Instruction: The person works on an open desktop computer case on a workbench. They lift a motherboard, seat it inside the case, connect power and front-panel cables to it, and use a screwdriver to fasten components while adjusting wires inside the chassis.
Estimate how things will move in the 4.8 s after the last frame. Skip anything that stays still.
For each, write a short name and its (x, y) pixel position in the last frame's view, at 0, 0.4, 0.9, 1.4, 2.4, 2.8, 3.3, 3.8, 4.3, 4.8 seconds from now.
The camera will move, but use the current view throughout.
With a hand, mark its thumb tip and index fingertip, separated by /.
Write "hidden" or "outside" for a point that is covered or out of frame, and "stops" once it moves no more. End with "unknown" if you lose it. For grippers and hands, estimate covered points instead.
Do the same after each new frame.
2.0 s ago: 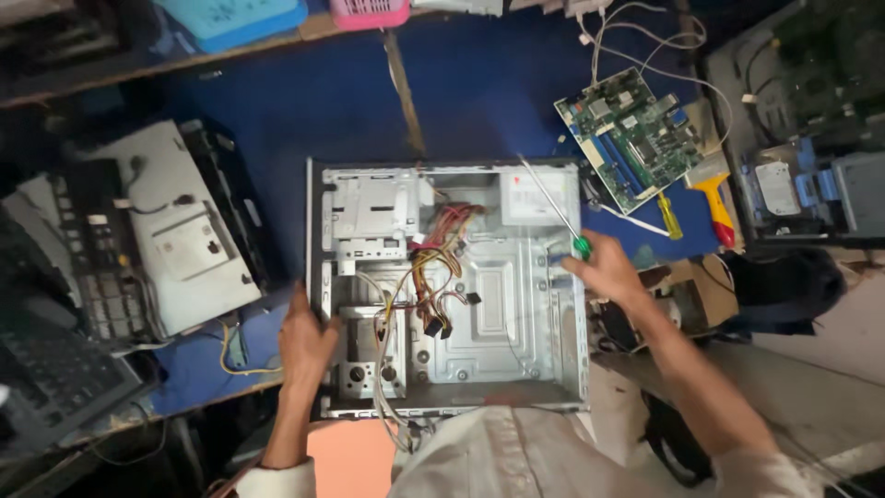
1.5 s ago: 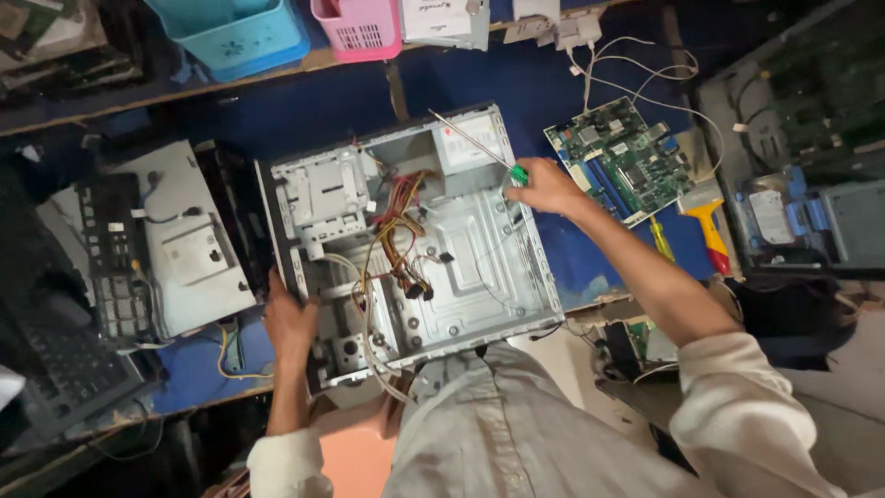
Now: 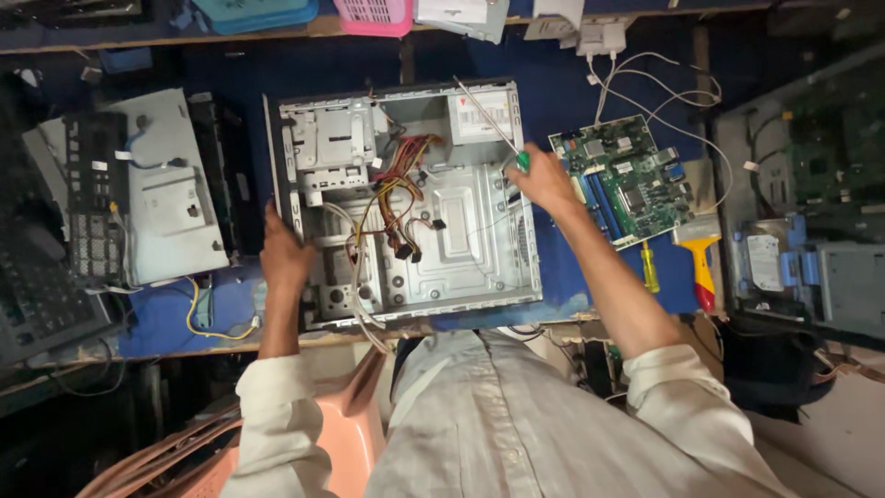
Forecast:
open desktop computer case: (404, 208) (423, 213) stops
green motherboard: (622, 181) (622, 181) (622, 181) (622, 181) (643, 170) (659, 169) (553, 142) (367, 193) (370, 235) (388, 227)
green-handled screwdriver: (503, 138) (595, 195) (604, 314) (722, 261) (711, 239) stops
left hand: (312, 241)/(267, 203) (379, 243)/(357, 209) (451, 265)/(449, 258) (478, 264)/(483, 243) (463, 264)/(487, 247) (482, 261)/(490, 257) (535, 213)/(539, 189) (352, 294)/(349, 262) (321, 319)/(331, 305) (345, 306)/(347, 283)
right hand: (511, 171)/(523, 154) (586, 212)/(590, 216) (607, 332)/(622, 326) (714, 256)/(737, 264) (662, 197)/(658, 182) (708, 200)/(700, 183) (617, 232)/(621, 205) (541, 290)/(533, 285) outside outside

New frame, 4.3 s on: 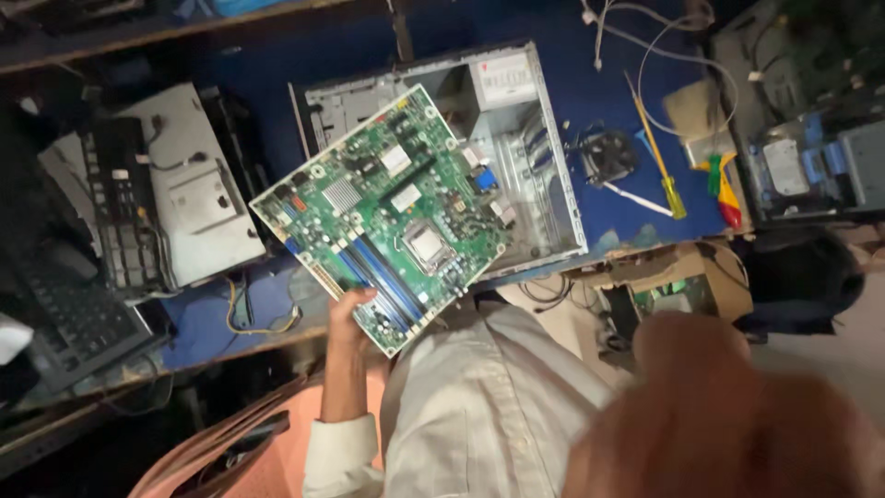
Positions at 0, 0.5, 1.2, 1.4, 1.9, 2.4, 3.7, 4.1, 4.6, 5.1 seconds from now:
green motherboard: (387, 219) (402, 203) (414, 183) (412, 175) (438, 147) (357, 148) (457, 195) (461, 185) (456, 185) (462, 193)
left hand: (364, 292)/(370, 279) (388, 273)/(384, 254) (401, 242)/(399, 245) (402, 242)/(400, 226) (413, 204)/(410, 196) (357, 217)/(343, 194) (451, 213)/(452, 200) (465, 203)/(461, 188) (471, 215)/(467, 193) (479, 220)/(466, 194)
right hand: outside/(719, 456) outside/(776, 324) outside outside (554, 208)/(576, 131) (546, 223)/(526, 212) (495, 260)/(474, 202) (496, 270)/(486, 226) (487, 209)/(480, 190) (470, 212)/(466, 167)

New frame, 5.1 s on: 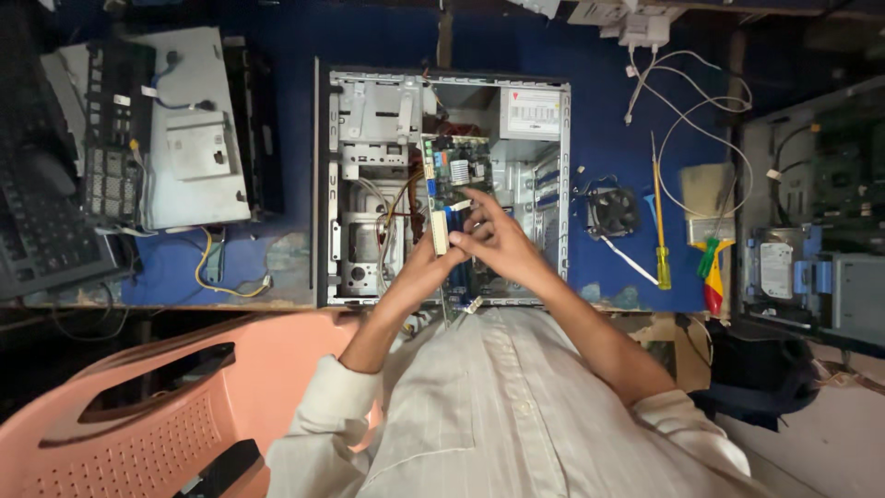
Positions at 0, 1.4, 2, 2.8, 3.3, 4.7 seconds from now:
green motherboard: (456, 214) (522, 209) (513, 211) (473, 209) (457, 211) (461, 211)
multicolored power cable bundle: (408, 194) (433, 168) (426, 170) (414, 178) (398, 189) (398, 189)
left hand: (464, 248)/(459, 217) (473, 233)/(473, 189) (425, 222)/(423, 221) (388, 210)/(396, 198) (422, 232)/(424, 222) unknown
right hand: (457, 239)/(465, 191) (545, 208)/(539, 187) (529, 209)/(525, 191) (461, 206)/(469, 188) (434, 207)/(449, 192) (389, 363)/(391, 348)

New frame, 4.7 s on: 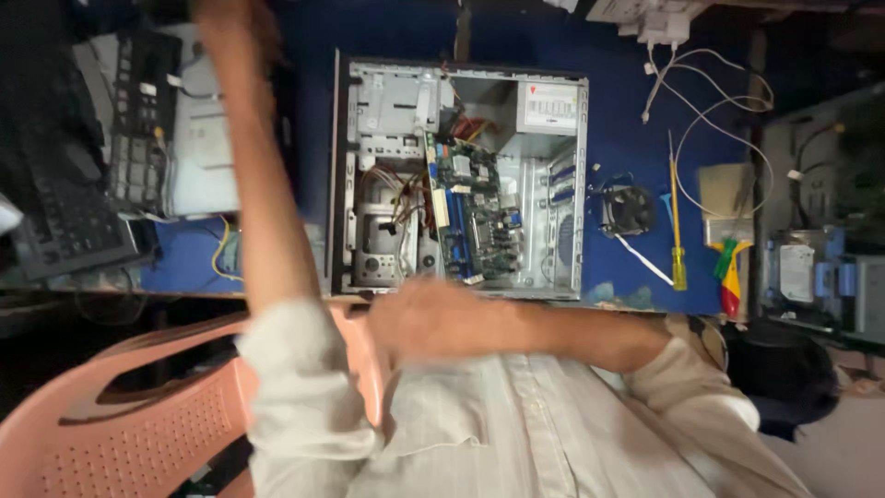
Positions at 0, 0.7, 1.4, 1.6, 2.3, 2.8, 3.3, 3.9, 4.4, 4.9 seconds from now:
green motherboard: (473, 210) (473, 213) (483, 217) (486, 217) (492, 223) (489, 220) (494, 215) stops
multicolored power cable bundle: (408, 194) (408, 194) (408, 194) (408, 194) (408, 194) (408, 194) (428, 176) (430, 171) (428, 168) (433, 149)
right hand: (399, 358)/(401, 343) (516, 238)/(511, 201) (565, 177)/(563, 156) (559, 179)/(556, 158) (551, 188)/(547, 167) (488, 224)/(479, 193) (487, 209)/(490, 202) stops

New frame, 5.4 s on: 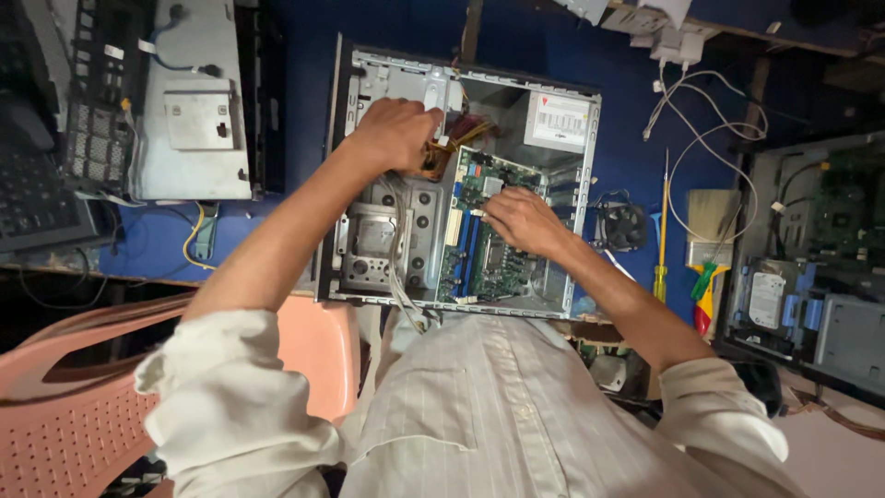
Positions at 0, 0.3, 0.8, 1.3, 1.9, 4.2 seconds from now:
multicolored power cable bundle: (442, 147) (443, 146) (439, 180) (444, 130) (466, 108) (480, 105)
left hand: (428, 158)/(427, 125) (425, 139)/(424, 125) (449, 226)/(448, 199) (445, 93)/(446, 94) (456, 66)/(463, 45) (475, 68)/(482, 57)
right hand: (487, 221)/(492, 215) (487, 221)/(491, 215) (487, 221)/(491, 215) (487, 222)/(489, 216) (476, 219)/(482, 214) (462, 217)/(457, 208)

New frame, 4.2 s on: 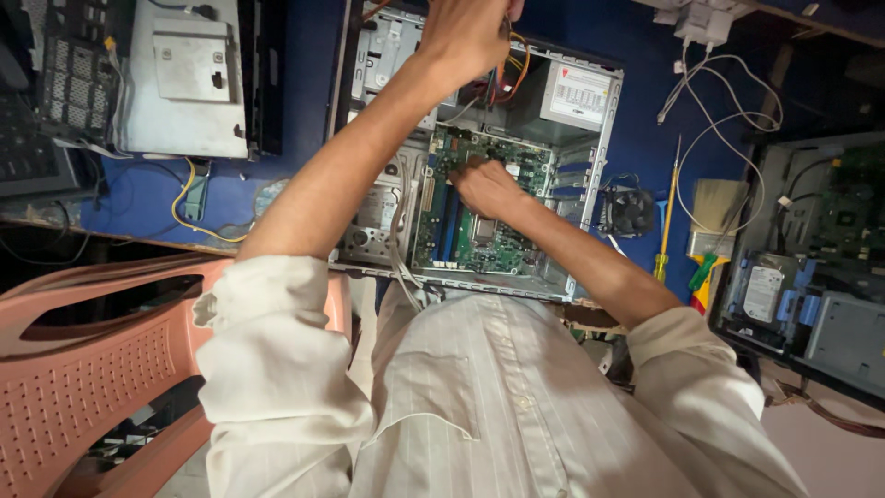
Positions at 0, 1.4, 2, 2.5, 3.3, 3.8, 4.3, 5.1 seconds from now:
multicolored power cable bundle: (501, 66) (449, 111) (451, 115) (456, 119) (450, 134) (437, 115) (428, 122) (428, 122)
left hand: (495, 27)/(504, 14) (430, 165)/(424, 154) (425, 162)/(435, 139) (428, 166)/(433, 151) (460, 188)/(434, 144) (430, 121)/(419, 102) (464, 213)/(472, 196) (432, 195)/(442, 181)
right hand: (467, 190)/(462, 181) (439, 108)/(439, 97) (449, 110)/(448, 104) (451, 118)/(450, 104) (453, 179)/(441, 142) (473, 229)/(471, 218) (524, 218)/(528, 195) (511, 258)/(512, 239)

